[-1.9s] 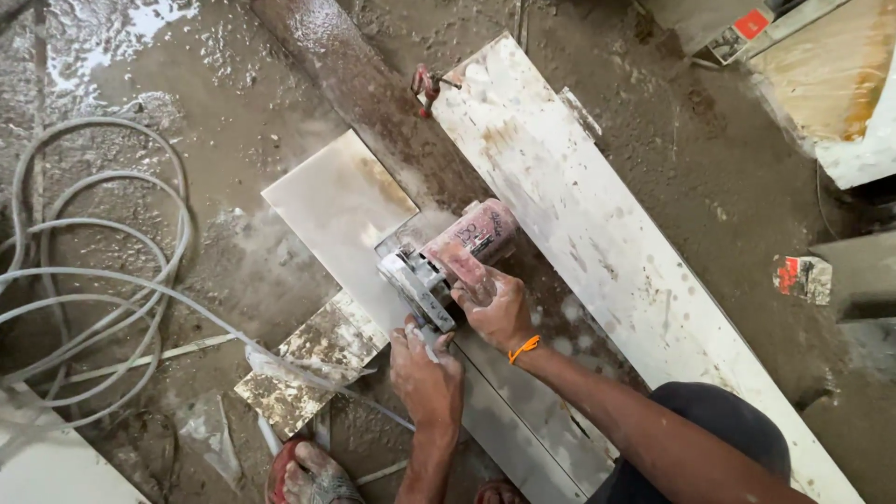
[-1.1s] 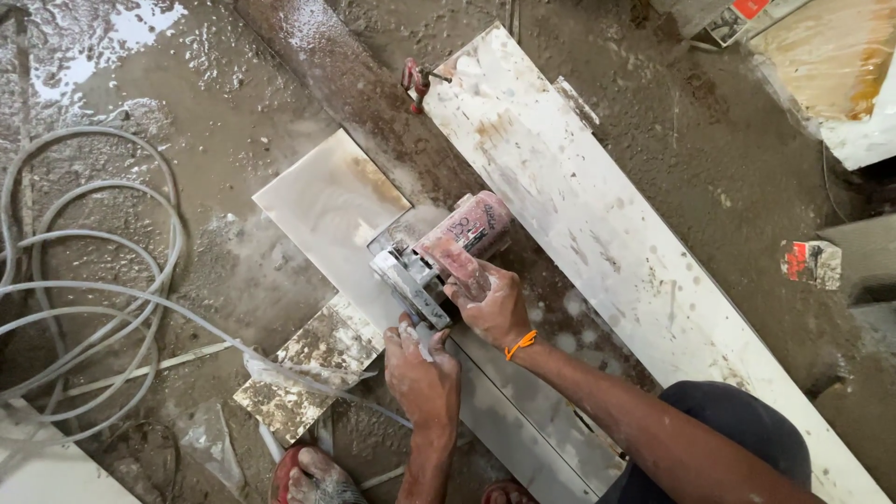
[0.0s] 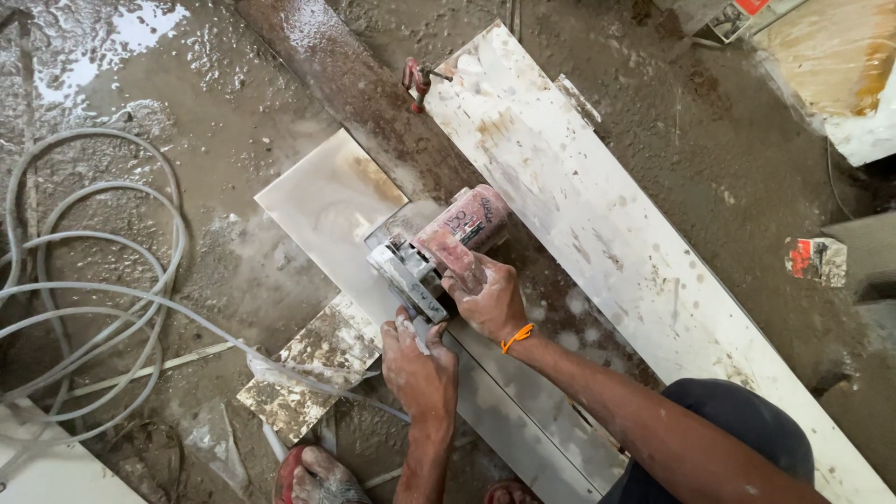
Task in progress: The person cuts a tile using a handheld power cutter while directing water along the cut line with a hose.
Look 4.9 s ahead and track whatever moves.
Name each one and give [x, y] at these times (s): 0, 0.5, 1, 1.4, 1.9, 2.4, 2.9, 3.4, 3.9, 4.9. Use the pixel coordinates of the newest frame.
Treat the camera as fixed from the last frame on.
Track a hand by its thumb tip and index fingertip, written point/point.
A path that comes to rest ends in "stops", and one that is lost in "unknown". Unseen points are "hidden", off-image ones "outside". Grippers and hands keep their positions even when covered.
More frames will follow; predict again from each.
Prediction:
pink handheld power tile cutter: [437, 249] [435, 247] [434, 246] [433, 244] [434, 245] [434, 242] [434, 240] [432, 238] [432, 236] [429, 231]
thin translucent water hose: [419, 335] [418, 331] [417, 330] [415, 329] [415, 329] [414, 326] [415, 325] [413, 322] [414, 320] [410, 315]
left hand: [436, 326]/[399, 307] [434, 326]/[398, 306] [432, 325]/[396, 307] [431, 323]/[396, 305] [430, 325]/[396, 304] [427, 323]/[394, 304] [428, 321]/[395, 300] [425, 317]/[394, 297] [425, 318]/[393, 294] [423, 314]/[390, 290]
right hand: [446, 279]/[448, 263] [443, 278]/[445, 262] [442, 276]/[446, 265] [442, 276]/[445, 263] [442, 274]/[442, 256] [440, 271]/[444, 256] [442, 269]/[444, 257] [438, 266]/[443, 253] [439, 267]/[441, 251] [436, 259]/[440, 243]

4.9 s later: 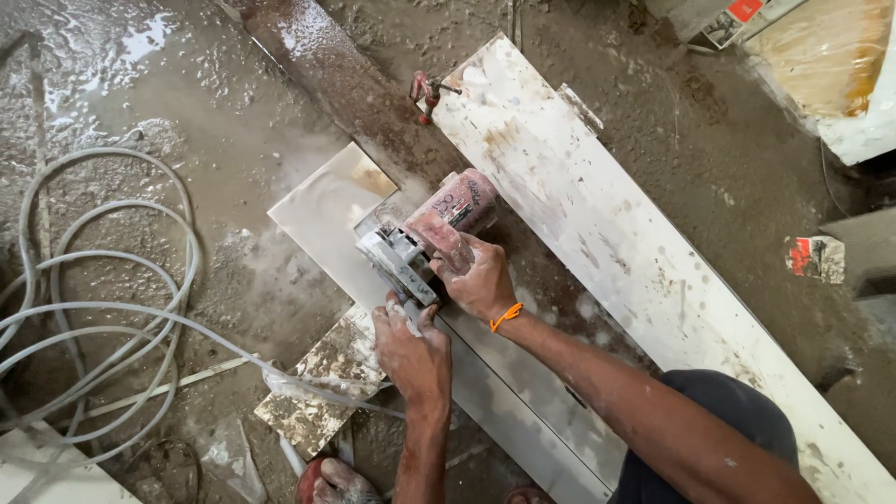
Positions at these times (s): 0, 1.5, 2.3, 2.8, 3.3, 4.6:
pink handheld power tile cutter: [426, 234] [420, 225] [418, 222] [416, 222] [416, 218] [411, 213]
thin translucent water hose: [410, 316] [405, 310] [401, 307] [400, 308] [398, 304] [395, 300]
left hand: [423, 316]/[390, 293] [417, 304]/[385, 285] [411, 309]/[379, 287] [411, 302]/[382, 280] [406, 306]/[376, 279] [404, 297]/[376, 272]
right hand: [433, 260]/[437, 245] [428, 252]/[436, 244] [426, 250]/[431, 238] [423, 246]/[429, 230] [423, 244]/[426, 230] [420, 237]/[423, 221]

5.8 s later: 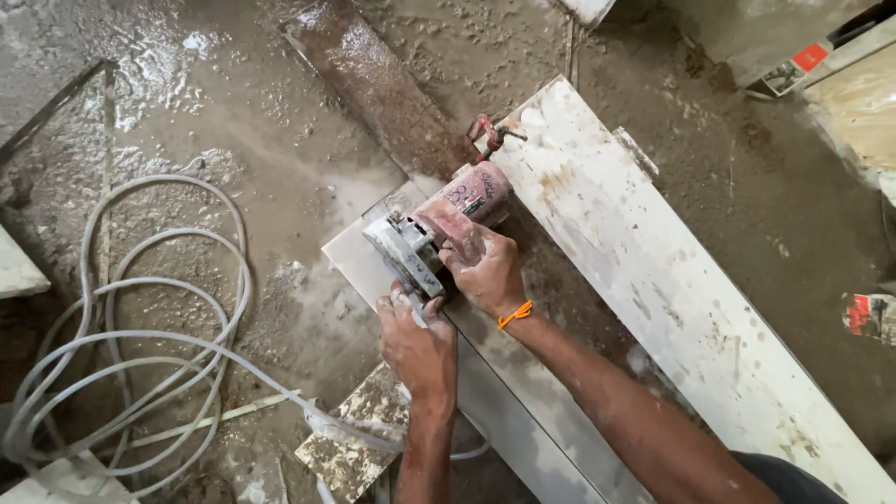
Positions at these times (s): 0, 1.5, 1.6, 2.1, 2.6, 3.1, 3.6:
pink handheld power tile cutter: [435, 227] [427, 215] [426, 216] [423, 215] [421, 210] [417, 204] [404, 167]
thin translucent water hose: [416, 311] [403, 300] [402, 300] [400, 299] [399, 294] [394, 289] [355, 288]
left hand: [431, 306]/[396, 283] [419, 295]/[385, 274] [417, 296]/[383, 275] [415, 294]/[383, 273] [415, 288]/[380, 268] [411, 281]/[375, 264] [380, 289]/[345, 276]
right hand: [442, 252]/[447, 240] [431, 242]/[435, 231] [432, 240]/[434, 229] [430, 238]/[433, 227] [428, 233]/[432, 216] [424, 227]/[428, 216] [407, 194]/[418, 180]

